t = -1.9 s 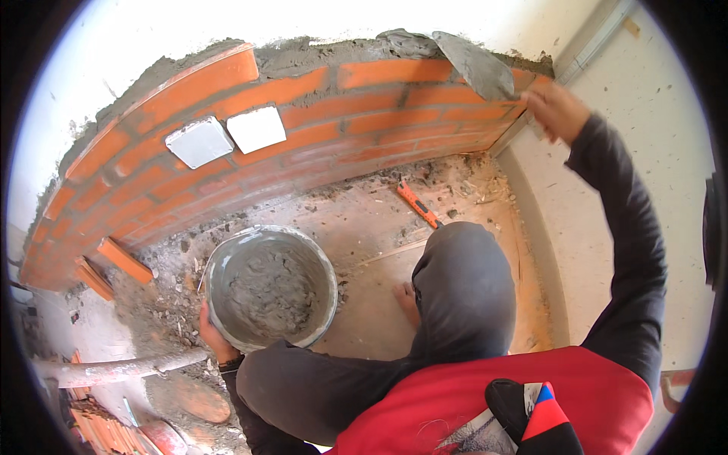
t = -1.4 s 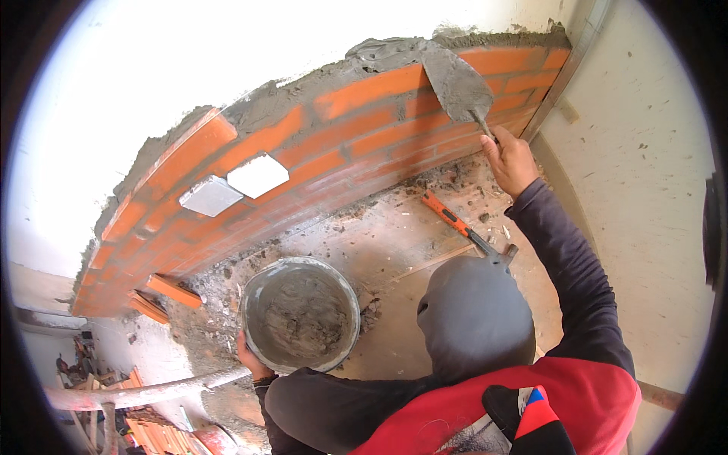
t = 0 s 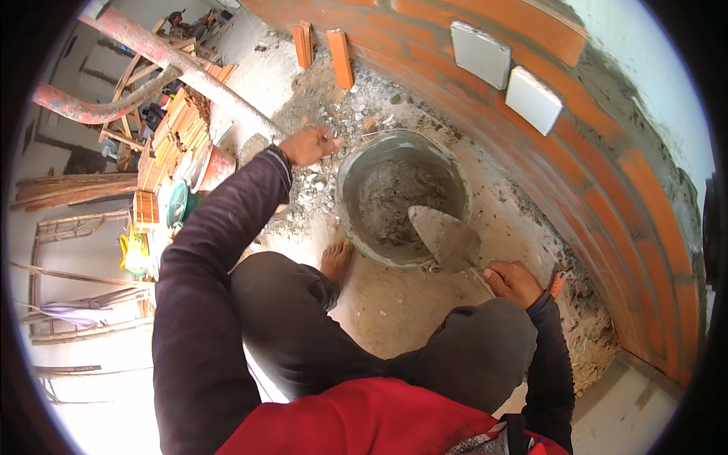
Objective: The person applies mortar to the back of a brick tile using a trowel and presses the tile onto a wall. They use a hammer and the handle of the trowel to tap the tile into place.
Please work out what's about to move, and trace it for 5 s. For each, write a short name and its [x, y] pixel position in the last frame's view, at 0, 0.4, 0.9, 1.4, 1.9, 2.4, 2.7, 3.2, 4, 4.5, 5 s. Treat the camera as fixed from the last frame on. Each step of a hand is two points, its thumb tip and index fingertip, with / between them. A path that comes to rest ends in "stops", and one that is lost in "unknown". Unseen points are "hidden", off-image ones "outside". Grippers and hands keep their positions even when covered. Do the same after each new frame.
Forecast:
metal trowel with wooden handle: [453, 245] [456, 213] [466, 228] [460, 217] [461, 221] [462, 231] [459, 234] [494, 153] [343, 64] [427, 120] [421, 174]
orange brick tile: [340, 59] [340, 59] [344, 49] [361, 50] [359, 69] stops
orange brick tile: hidden hidden hidden [338, 52] [339, 50] [321, 51] [302, 44] [339, 54] [304, 138] [321, 143] [331, 148]
left hand: [341, 142]/[329, 139] [343, 84]/[321, 77] [362, 60]/[335, 62] [374, 61]/[354, 54] [361, 62]/[340, 58] [328, 47]/[305, 48] [293, 44]/[296, 36] [329, 47]/[369, 56] [302, 127]/[336, 143] [312, 124]/[343, 135] [350, 155]/[365, 140]
right hand: [488, 271]/[496, 282] [485, 250]/[494, 253] [482, 261]/[498, 264] [463, 240]/[488, 259] [462, 244]/[487, 263] [462, 259]/[486, 274] [462, 268]/[489, 283] [474, 226]/[495, 216] [338, 101]/[367, 100] [451, 150]/[451, 134] [444, 199]/[446, 185]

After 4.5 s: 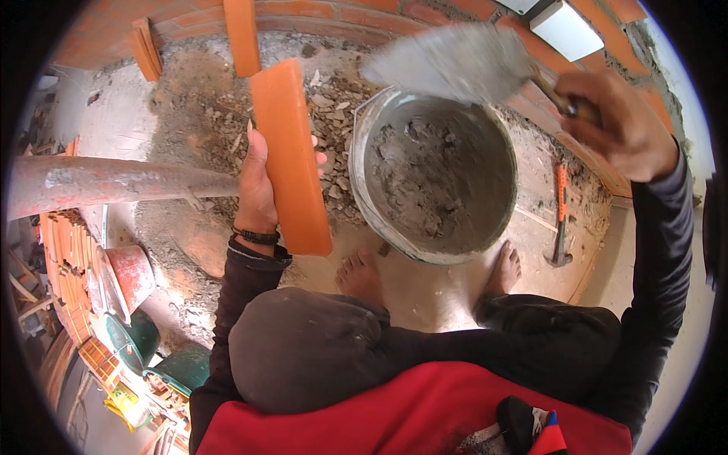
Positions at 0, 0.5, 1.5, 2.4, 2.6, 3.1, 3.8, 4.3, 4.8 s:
metal trowel with wooden handle: [489, 66] [455, 135] [474, 184] [471, 220] [483, 217] [492, 208] [493, 127] [474, 124] [477, 126]
orange brick tile: [291, 157] [340, 158] [329, 201] [325, 166] [293, 156] [286, 149] [370, 112] [379, 123] [380, 129]
left hand: [245, 135]/[296, 127] [359, 153]/[351, 119] [323, 133]/[325, 124] [331, 139]/[328, 115] [277, 143]/[299, 90] [225, 114]/[288, 80] [314, 104]/[374, 73] [322, 105]/[392, 79] [321, 106]/[389, 84]
right hand: [558, 113]/[547, 89] [511, 159]/[501, 141] [528, 197]/[517, 189] [531, 231]/[533, 224] [540, 231]/[542, 228] [544, 237]/[547, 239] [510, 260]/[495, 207] [481, 267]/[470, 184] [502, 275]/[484, 206]

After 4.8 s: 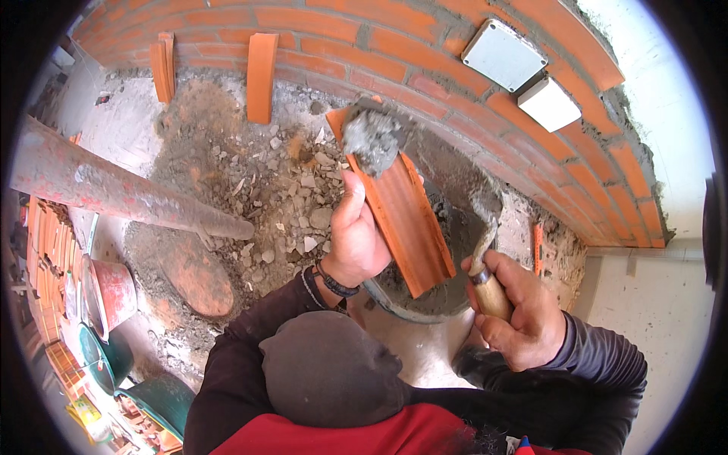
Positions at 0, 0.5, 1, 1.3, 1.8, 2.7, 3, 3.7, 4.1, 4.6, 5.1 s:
metal trowel with wooden handle: [472, 199] [456, 206] [525, 177] [473, 222] [453, 252] [453, 239] [466, 261] [461, 237] [455, 250] [451, 258] [451, 268]
orange brick tile: [395, 199] [382, 207] [349, 195] [335, 215] [333, 222] [329, 225] [337, 226] [335, 223] [336, 220] stops
left hand: [340, 170]/[399, 156] [341, 174]/[392, 152] [286, 168]/[343, 147] [283, 182]/[329, 165] [282, 188]/[322, 170] [280, 186]/[324, 171] [283, 189]/[334, 171] [285, 188]/[326, 170] [284, 188]/[325, 171] [284, 191]/[326, 172] [278, 187]/[319, 168]
right hand: [488, 321]/[474, 266] [514, 289]/[518, 279] [565, 260]/[570, 239] [522, 239]/[524, 230] [491, 267]/[495, 264] [491, 240]/[495, 236] [502, 256]/[504, 244] [497, 256]/[503, 248] [487, 272]/[492, 264] [484, 278]/[496, 273] [487, 287]/[495, 293]

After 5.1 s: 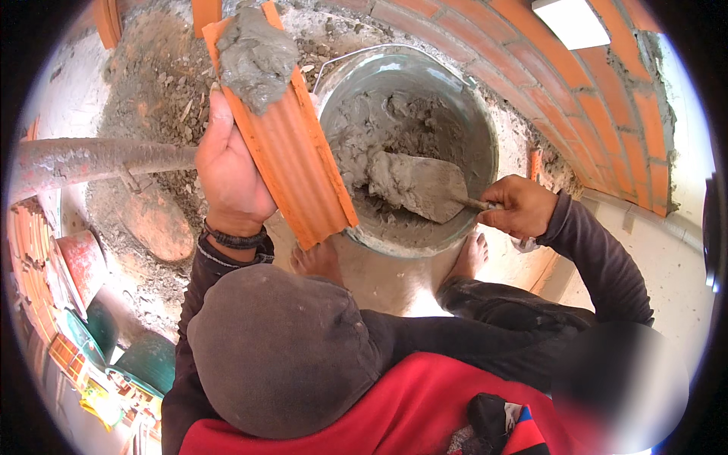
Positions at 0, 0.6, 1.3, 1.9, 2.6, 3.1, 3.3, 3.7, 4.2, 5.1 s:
metal trowel with wooden handle: [439, 190] [477, 150] [481, 150] [478, 140] [482, 115] [448, 116] [450, 151] [449, 166] [447, 189] [516, 148]
orange brick tile: [282, 127] [284, 79] [331, 78] [324, 83] [297, 117] [307, 122] [307, 125] [306, 130] [305, 129] [279, 70]
left hand: [209, 98]/[266, 68] [196, 79]/[250, 23] [254, 70]/[317, 19] [241, 65]/[300, 12] [220, 80]/[272, 45] [235, 87]/[288, 56] [234, 87]/[288, 56] [234, 89]/[283, 56] [233, 90]/[283, 59] [193, 85]/[232, 24]
right hand: [483, 218]/[491, 224] [536, 250]/[520, 237] [472, 282]/[473, 244] [475, 287]/[480, 249] [538, 167]/[541, 158] [483, 148]/[490, 143] [495, 168]/[500, 163] [495, 192]/[496, 186] [496, 209]/[499, 201] [531, 275]/[532, 251]

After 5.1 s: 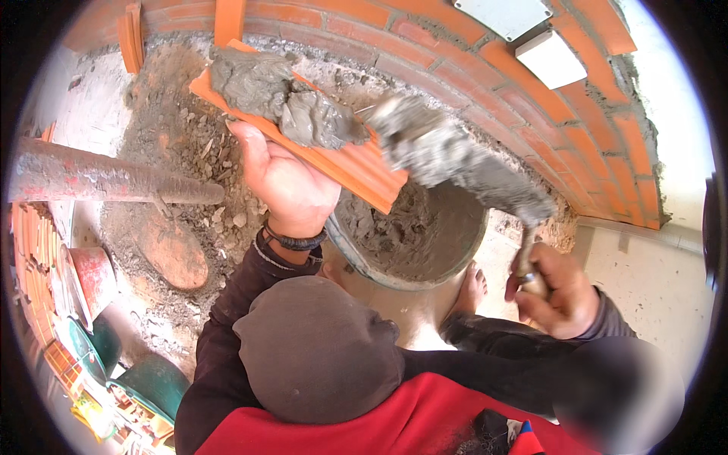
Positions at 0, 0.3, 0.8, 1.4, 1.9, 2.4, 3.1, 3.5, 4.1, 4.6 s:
metal trowel with wooden handle: [500, 189] [482, 211] [492, 219] [498, 224] [524, 178] [485, 167] [477, 112] [487, 172] [477, 174] hidden
orange brick tile: [303, 125] [319, 130] [325, 133] [328, 134] [366, 111] [454, 119] [466, 202] [451, 211] [448, 231] [452, 194]
left hand: [230, 130]/[264, 79] [248, 122]/[284, 74] [254, 124]/[292, 78] [257, 112]/[292, 68] [286, 45]/[345, 22] outside/[470, 6] [432, 132]/[480, 129] [418, 159]/[453, 148] [393, 192]/[443, 145] [406, 96]/[471, 15]
right hand: [519, 297]/[518, 277] [494, 311]/[498, 282] [497, 324]/[504, 302] [504, 324]/[509, 307] [513, 241]/[517, 231] [490, 214]/[490, 187] [499, 185]/[503, 172] [519, 215]/[519, 202] [509, 201]/[510, 190] [495, 183]/[487, 173]

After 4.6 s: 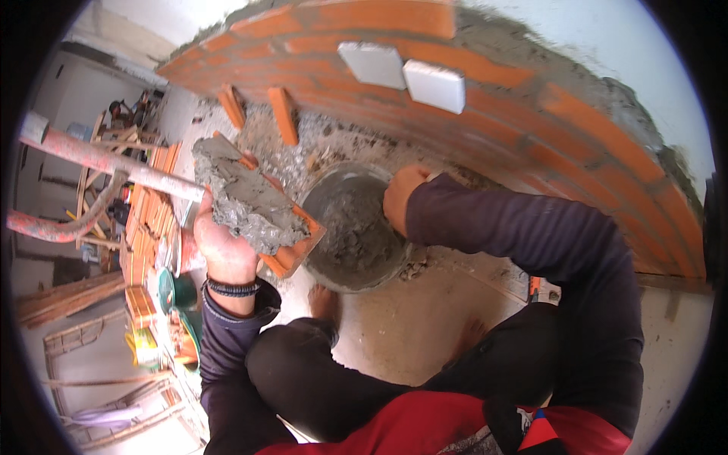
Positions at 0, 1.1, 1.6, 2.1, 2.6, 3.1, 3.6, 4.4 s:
orange brick tile: [257, 207] [539, 103] [563, 82] [566, 65] [566, 59] [565, 56] [564, 58] [561, 61]
left hand: [212, 184]/[230, 152] [472, 73]/[489, 69] [512, 56]/[512, 50] [529, 33]/[511, 47] [539, 32]/[509, 53] [603, 84]/[498, 40] [625, 107]/[520, 27] [620, 117]/[510, 29]
right hand: [416, 216]/[415, 209] [662, 165]/[677, 126] [633, 167]/[688, 130] [647, 143]/[689, 127] [653, 126]/[689, 125] [655, 114]/[687, 123] [654, 105]/[683, 118] [653, 143]/[658, 138]

